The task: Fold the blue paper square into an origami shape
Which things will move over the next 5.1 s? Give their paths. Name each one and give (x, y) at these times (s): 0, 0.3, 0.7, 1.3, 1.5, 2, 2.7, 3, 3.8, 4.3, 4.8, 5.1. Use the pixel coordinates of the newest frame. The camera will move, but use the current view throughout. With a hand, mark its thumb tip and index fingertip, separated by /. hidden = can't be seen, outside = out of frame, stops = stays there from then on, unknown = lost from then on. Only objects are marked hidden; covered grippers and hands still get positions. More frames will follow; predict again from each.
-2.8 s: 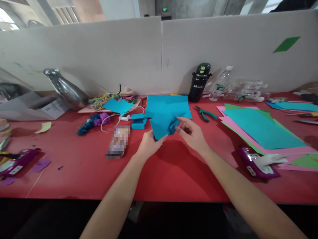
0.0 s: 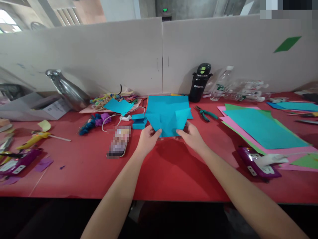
creased blue origami paper: (167, 123) (168, 123) (164, 121) (166, 121) (164, 120) (168, 122) (162, 122) (161, 121) (162, 121) (160, 120) (163, 124) (161, 122)
left hand: (164, 129)/(162, 128) (165, 130)/(163, 128) (163, 130)/(162, 126) (161, 127)/(160, 127) (160, 126)/(158, 124) (164, 128)/(162, 130) (161, 126)/(160, 121) (162, 127)/(158, 119) (164, 130)/(161, 125) (162, 128)/(159, 120) (163, 128)/(161, 124) (155, 122)/(154, 124)
right hand: (175, 129)/(177, 126) (176, 127)/(177, 128) (176, 124)/(178, 130) (180, 124)/(180, 127) (180, 125)/(182, 126) (178, 127)/(181, 128) (176, 126)/(179, 133) (177, 126)/(180, 132) (179, 125)/(182, 127) (182, 122)/(180, 122) (182, 123)/(183, 123) (180, 126)/(178, 125)

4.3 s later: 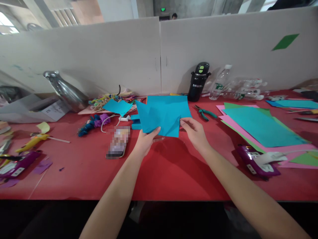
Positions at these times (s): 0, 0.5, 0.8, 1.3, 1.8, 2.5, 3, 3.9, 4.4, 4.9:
creased blue origami paper: (160, 120) (162, 124) (160, 122) (164, 128) (162, 127) (160, 128) (169, 136) (173, 139) stops
left hand: (161, 128)/(158, 120) (162, 128)/(160, 124) (154, 122)/(154, 124) (162, 125)/(161, 125) (156, 125)/(159, 124) (159, 127)/(158, 120) (166, 135)/(169, 127) (171, 136)/(174, 135) (172, 137)/(172, 141) (171, 136)/(167, 143)
right hand: (181, 122)/(179, 122) (181, 123)/(182, 123) (179, 126)/(177, 125) (174, 132)/(167, 128) (170, 144)/(161, 138) (168, 141)/(162, 137) (170, 135)/(171, 135) (172, 134)/(171, 136) stops

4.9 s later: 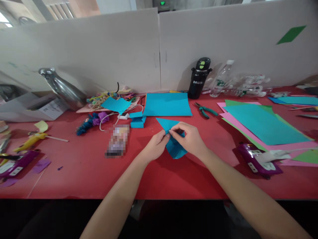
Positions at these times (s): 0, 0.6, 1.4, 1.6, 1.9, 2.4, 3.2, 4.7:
creased blue origami paper: (172, 139) (172, 139) (156, 124) (156, 124) (155, 123) (156, 121) (170, 127) (166, 136)
left hand: (171, 134)/(166, 141) (170, 133)/(170, 135) (147, 119)/(145, 117) (145, 120)/(143, 117) (143, 120)/(142, 120) (146, 119)/(147, 118) (130, 125)/(131, 140) (167, 142)/(170, 126)
right hand: (172, 131)/(172, 134) (171, 132)/(171, 134) (171, 140)/(164, 139) (168, 141)/(161, 138) (170, 138)/(159, 134) (173, 135)/(164, 131) (186, 117)/(183, 116) (170, 135)/(165, 136)

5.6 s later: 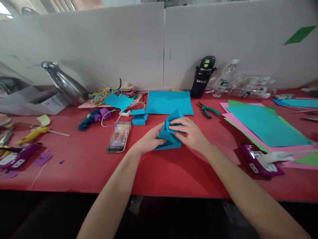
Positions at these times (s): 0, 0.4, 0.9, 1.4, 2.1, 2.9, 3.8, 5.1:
creased blue origami paper: (169, 133) (168, 130) (168, 129) (169, 129) (168, 130) (170, 130) (168, 124) (166, 123)
left hand: (170, 141)/(174, 124) (168, 139)/(172, 121) (169, 140)/(175, 120) (169, 141)/(174, 123) (168, 129)/(172, 121) (167, 129)/(170, 126) (162, 128)/(164, 116) unknown
right hand: (174, 133)/(168, 130) (176, 129)/(172, 126) (171, 134)/(166, 134) (171, 135)/(165, 135) (169, 136)/(165, 135) (177, 129)/(174, 114) (164, 136)/(168, 115) (175, 123)/(179, 120)

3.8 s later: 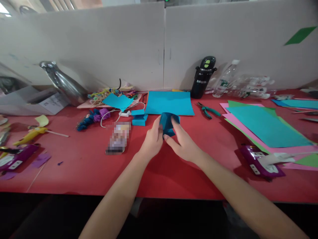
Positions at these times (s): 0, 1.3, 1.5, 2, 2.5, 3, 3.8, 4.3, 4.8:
creased blue origami paper: (168, 124) (166, 123) (166, 123) (172, 128) (174, 128) (174, 128) (173, 127) (173, 127) (171, 133)
right hand: (164, 136)/(168, 116) (176, 124)/(180, 120) (172, 124)/(174, 118) (175, 123)/(178, 119) (177, 122)/(181, 118) (177, 123)/(181, 118) (176, 124)/(181, 118) (175, 125)/(178, 117) (172, 129)/(175, 120)

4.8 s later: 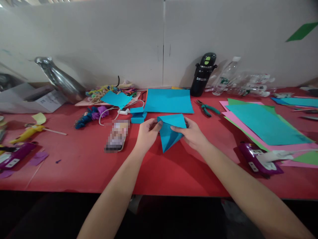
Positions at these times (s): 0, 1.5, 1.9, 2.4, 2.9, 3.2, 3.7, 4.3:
creased blue origami paper: (170, 131) (167, 135) (168, 139) (167, 139) (169, 139) (166, 138) stops
left hand: (163, 122)/(162, 126) (163, 124)/(161, 128) (168, 128)/(168, 129) (169, 131)/(168, 131) (169, 132)/(166, 135) (167, 128)/(166, 129) (162, 127)/(161, 129) (162, 128)/(163, 129)
right hand: (171, 126)/(174, 118) (172, 138)/(171, 114) (173, 134)/(171, 121) (173, 139)/(170, 124) (171, 134)/(171, 129) (176, 136)/(172, 120) (180, 124)/(175, 117) (179, 125)/(175, 120)

